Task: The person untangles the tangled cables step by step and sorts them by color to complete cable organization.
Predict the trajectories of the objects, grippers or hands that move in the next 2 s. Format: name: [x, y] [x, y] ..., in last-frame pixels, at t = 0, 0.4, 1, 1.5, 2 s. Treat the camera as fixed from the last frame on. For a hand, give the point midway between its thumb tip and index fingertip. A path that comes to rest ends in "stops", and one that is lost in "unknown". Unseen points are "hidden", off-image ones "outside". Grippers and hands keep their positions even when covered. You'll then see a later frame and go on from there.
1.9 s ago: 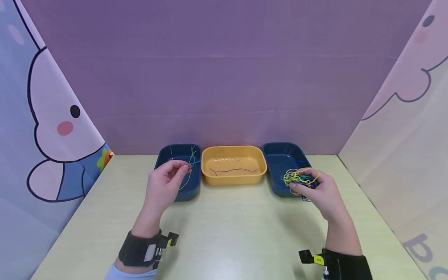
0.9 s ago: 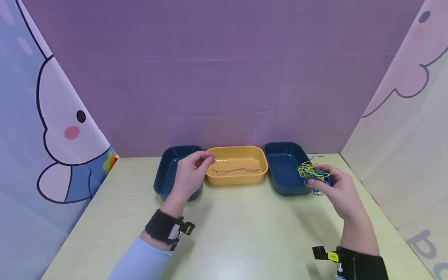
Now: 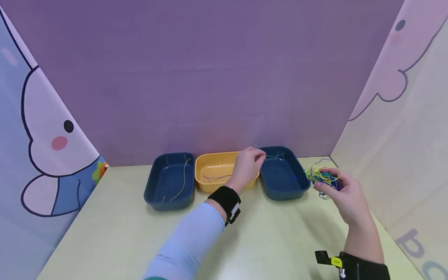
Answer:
tangled bundle of colored cables: hidden [330, 179] [329, 179] [328, 179] [320, 179]
green cable: hidden [281, 162] [286, 170] [285, 176] [285, 176]

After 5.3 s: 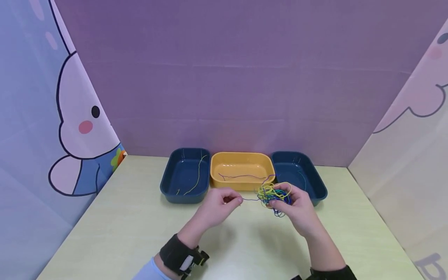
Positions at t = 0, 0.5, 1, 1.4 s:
tangled bundle of colored cables: [274, 196] [281, 195] [285, 194] [292, 191]
blue cable: [252, 200] [251, 195] [249, 191] [248, 186]
left hand: [239, 196] [233, 192] [224, 187] [215, 181]
right hand: [267, 192] [273, 189] [277, 188] [283, 187]

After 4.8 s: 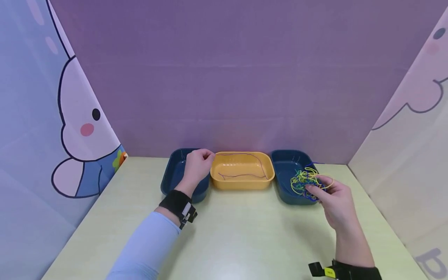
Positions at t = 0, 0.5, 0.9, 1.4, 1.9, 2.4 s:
blue cable: [242, 154] [245, 163] [244, 165] [240, 162] [239, 166] [239, 166]
left hand: [213, 154] [224, 167] [222, 169] [220, 159] [216, 148] [202, 155]

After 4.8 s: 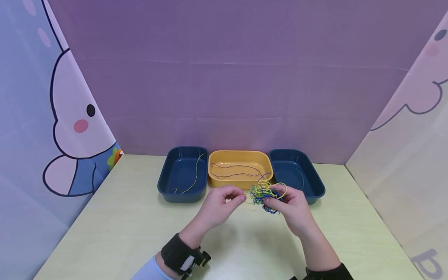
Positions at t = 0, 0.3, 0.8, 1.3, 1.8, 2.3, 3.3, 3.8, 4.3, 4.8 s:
tangled bundle of colored cables: [267, 196] [269, 196] [272, 194] [276, 192] [279, 191] [279, 196] [283, 198] [312, 190] [310, 186] [308, 186]
yellow cable: [249, 197] [247, 193] [245, 190] [245, 187] [241, 183] [244, 187] [245, 188] [219, 171] [194, 155] [194, 154]
left hand: [243, 193] [238, 191] [232, 188] [229, 186] [222, 181] stops
right hand: [261, 191] [263, 191] [267, 189] [271, 187] [274, 188] [273, 191] [277, 193] [303, 186] stops

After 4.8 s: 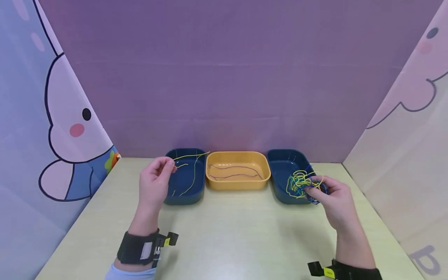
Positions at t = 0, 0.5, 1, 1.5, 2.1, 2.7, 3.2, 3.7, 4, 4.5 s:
tangled bundle of colored cables: [305, 186] [303, 187] [303, 186] [302, 187] [301, 187] [294, 187] [289, 186] [272, 191] [265, 194] [263, 196]
yellow cable: [190, 156] [180, 154] [177, 163] [180, 173] stops
left hand: [175, 161] [169, 158] [172, 165] [175, 172] [180, 165] [200, 164] [222, 176] [237, 187] [243, 194] [242, 197]
right hand: [300, 183] [297, 183] [297, 183] [297, 184] [295, 184] [290, 184] [284, 182] [267, 186] [261, 189] [258, 190]

